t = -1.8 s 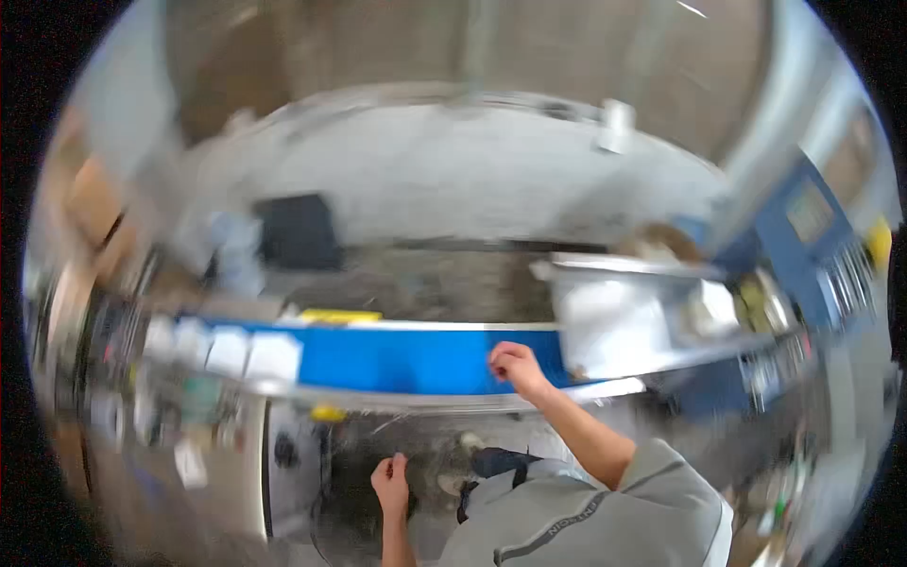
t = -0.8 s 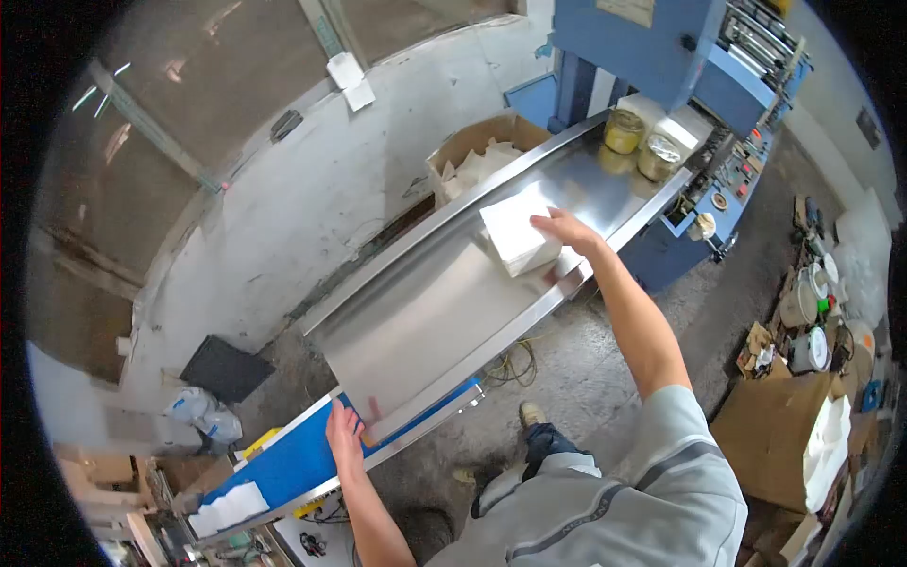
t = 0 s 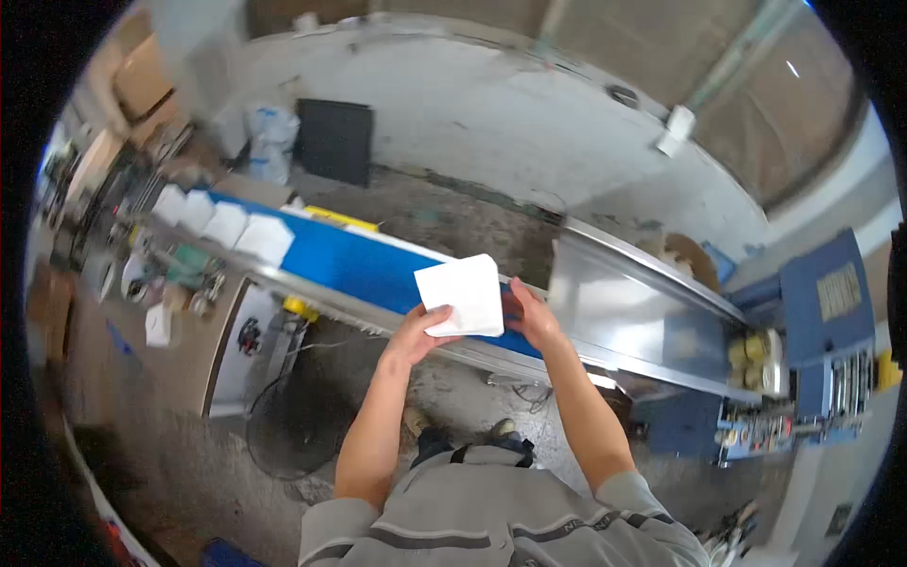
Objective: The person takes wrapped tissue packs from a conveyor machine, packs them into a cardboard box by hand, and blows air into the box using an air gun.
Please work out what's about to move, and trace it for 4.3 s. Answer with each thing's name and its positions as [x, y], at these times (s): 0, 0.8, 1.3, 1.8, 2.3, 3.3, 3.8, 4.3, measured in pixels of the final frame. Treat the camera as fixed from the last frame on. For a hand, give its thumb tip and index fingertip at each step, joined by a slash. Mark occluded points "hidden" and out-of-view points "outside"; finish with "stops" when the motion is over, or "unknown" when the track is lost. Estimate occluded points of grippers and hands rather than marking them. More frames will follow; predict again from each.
white tissue stack: [461, 296] [303, 236] [304, 251] stops
left hand: [447, 305]/[454, 301] [246, 288]/[256, 294] [295, 344]/[296, 351] [336, 374]/[336, 380] [518, 431]/[507, 438] [703, 487]/[698, 488] [766, 375]/[761, 376] [770, 353]/[762, 348]
right hand: [516, 280]/[506, 284] [306, 223]/[311, 218] [306, 241]/[323, 239] [411, 259]/[405, 259] [604, 405]/[598, 405] [688, 517]/[691, 516] [729, 485]/[732, 483] [746, 445]/[747, 444]

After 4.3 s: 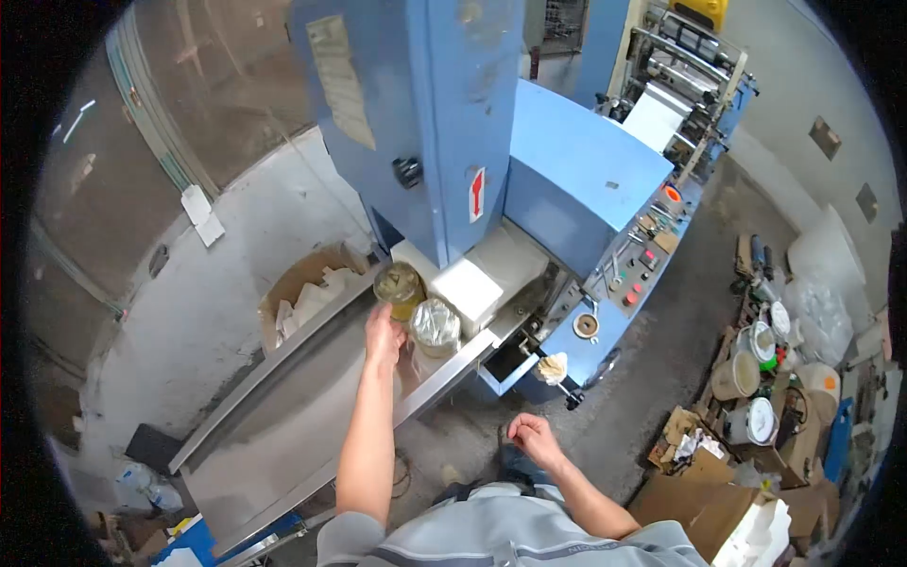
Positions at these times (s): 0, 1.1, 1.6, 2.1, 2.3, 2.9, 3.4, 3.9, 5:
clear jar with silvery top: [435, 327] [429, 328] [435, 326] [435, 326] [435, 326] [435, 326] [435, 326] [435, 326] [480, 336]
left hand: [389, 302]/[390, 300] [378, 375]/[385, 379] [387, 382]/[396, 386] [390, 389]/[395, 393] [394, 379]/[404, 388] [408, 377]/[418, 384] [409, 382]/[418, 389] [403, 392]/[412, 396] [429, 309]/[422, 314]
right hand: [516, 429]/[510, 435] [436, 346]/[419, 318] [471, 369]/[466, 375] [503, 391]/[500, 396] [494, 391]/[493, 397] [501, 398]/[499, 404] [494, 401]/[492, 406] [462, 372]/[457, 359] [499, 350]/[500, 284]

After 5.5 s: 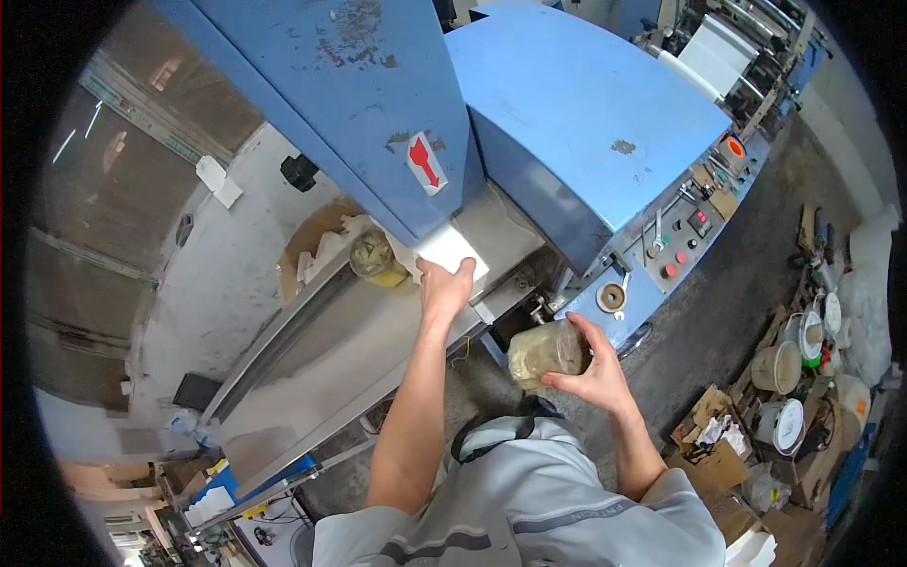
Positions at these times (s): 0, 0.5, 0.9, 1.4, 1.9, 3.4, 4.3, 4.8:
white tissue stack: [451, 255] [434, 281] [339, 353] [287, 393] stops
white tissue stack: hidden hidden [388, 230] [388, 230] [388, 230] [392, 254] [326, 334] [307, 345]
clear jar with silvery top: [547, 354] [511, 357] [424, 320] [438, 284] [445, 279] stops
yellowish jar: [377, 258] [377, 258] [377, 258] [377, 258] [371, 275] [375, 339] [422, 237] [422, 237]
left hand: [469, 259]/[421, 260] [422, 293]/[412, 281] [319, 379]/[320, 357] [254, 412]/[250, 402] [266, 359]/[270, 345] [391, 211]/[392, 203] [310, 322]/[295, 310] [296, 350]/[314, 336]
right hand: [550, 379]/[574, 317] [515, 386]/[525, 318] [417, 358]/[420, 288] [390, 317]/[380, 274] [358, 298]/[331, 260] [371, 360]/[359, 326] [347, 305]/[354, 290] [302, 348]/[296, 319]

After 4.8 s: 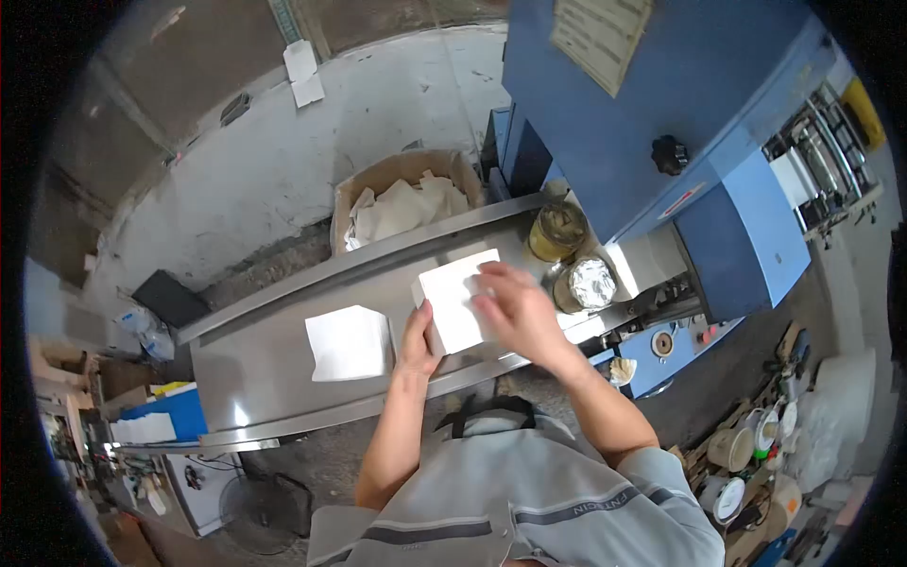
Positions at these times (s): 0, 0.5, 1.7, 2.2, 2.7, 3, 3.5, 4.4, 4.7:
white tissue stack: [349, 343] [349, 343] [349, 343] [349, 343] [302, 354] [287, 354] [303, 357] stops
white tissue stack: [461, 301] [507, 371] [263, 470] [252, 399] [226, 380] [182, 414] [171, 428] [181, 428] [181, 425]
left hand: [425, 300]/[443, 291] [449, 366]/[481, 347] [227, 494]/[234, 468] [215, 414]/[228, 399] [195, 390]/[206, 381] [156, 424]/[164, 418] [141, 433]/[148, 423] [157, 413]/[164, 411] [143, 395]/[147, 389]
right hand: [482, 304]/[486, 268] [523, 356]/[523, 332] [238, 479]/[247, 439] [346, 340]/[384, 315] [279, 354]/[296, 346] [256, 359]/[271, 336] [147, 410]/[162, 408] [160, 426]/[168, 417] [163, 388]/[169, 375]

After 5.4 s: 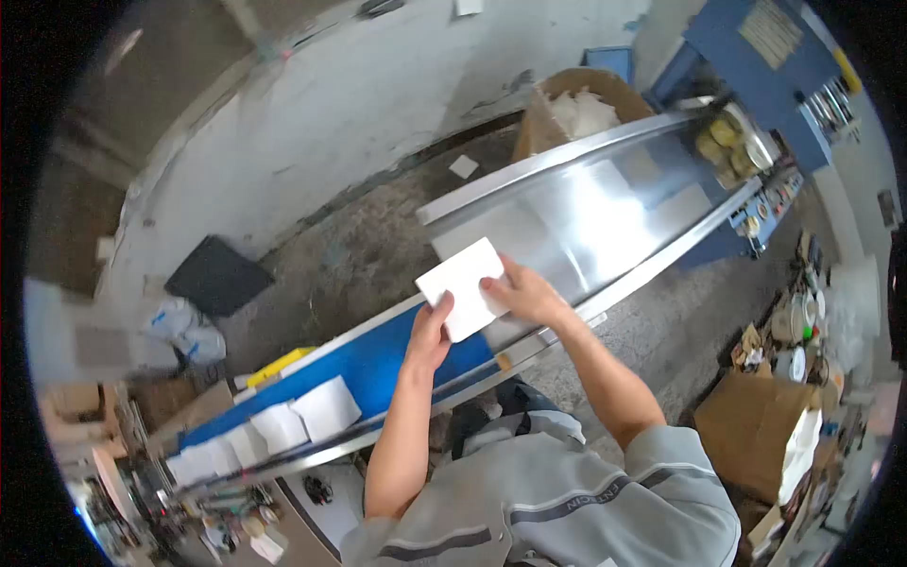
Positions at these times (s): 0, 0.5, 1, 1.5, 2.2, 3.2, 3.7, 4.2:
white tissue stack: [465, 288] [372, 369] [376, 385] [347, 424] hidden hidden hidden hidden
left hand: [446, 294]/[457, 286] [354, 372]/[361, 362] [372, 389]/[373, 380] [375, 488]/[380, 485] outside outside outside outside
right hand: [486, 282]/[496, 260] [377, 343]/[383, 341] [382, 379]/[384, 360] [382, 445]/[381, 453] outside outside outside outside

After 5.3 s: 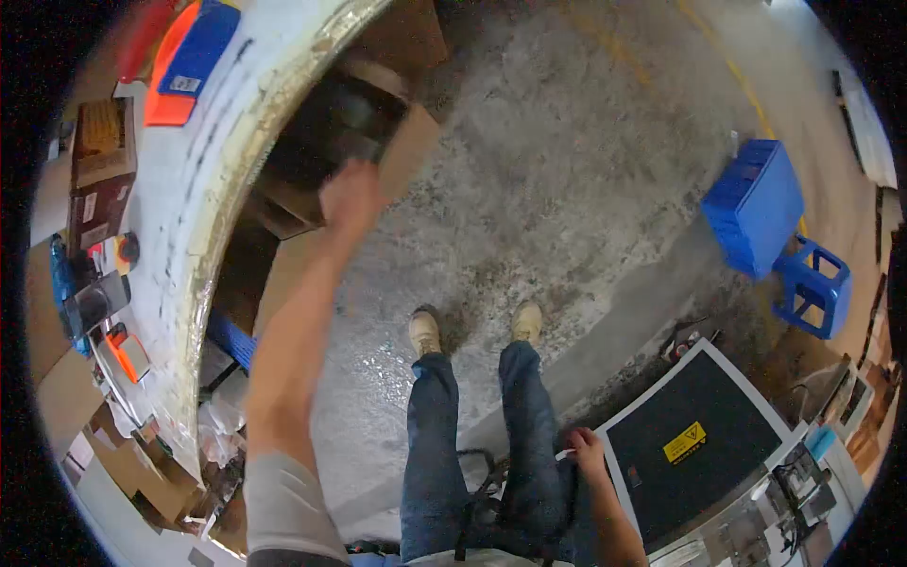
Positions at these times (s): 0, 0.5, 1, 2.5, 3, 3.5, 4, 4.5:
open cardboard box with tissue packs: [344, 130] [508, 249] [549, 274] [798, 477] [790, 477] [791, 475] [764, 446] [746, 380]
left hand: [370, 182]/[365, 180] [579, 346]/[576, 332] [366, 166]/[353, 152] [609, 223]/[576, 167] [536, 223]/[514, 180] [582, 261]/[557, 240] [654, 331]/[638, 302] [792, 232]/[788, 204]
right hand: [573, 433]/[570, 434] [625, 365]/[621, 360] [642, 363]/[642, 357] [815, 517]/[818, 500] [822, 527]/[826, 511] unknown

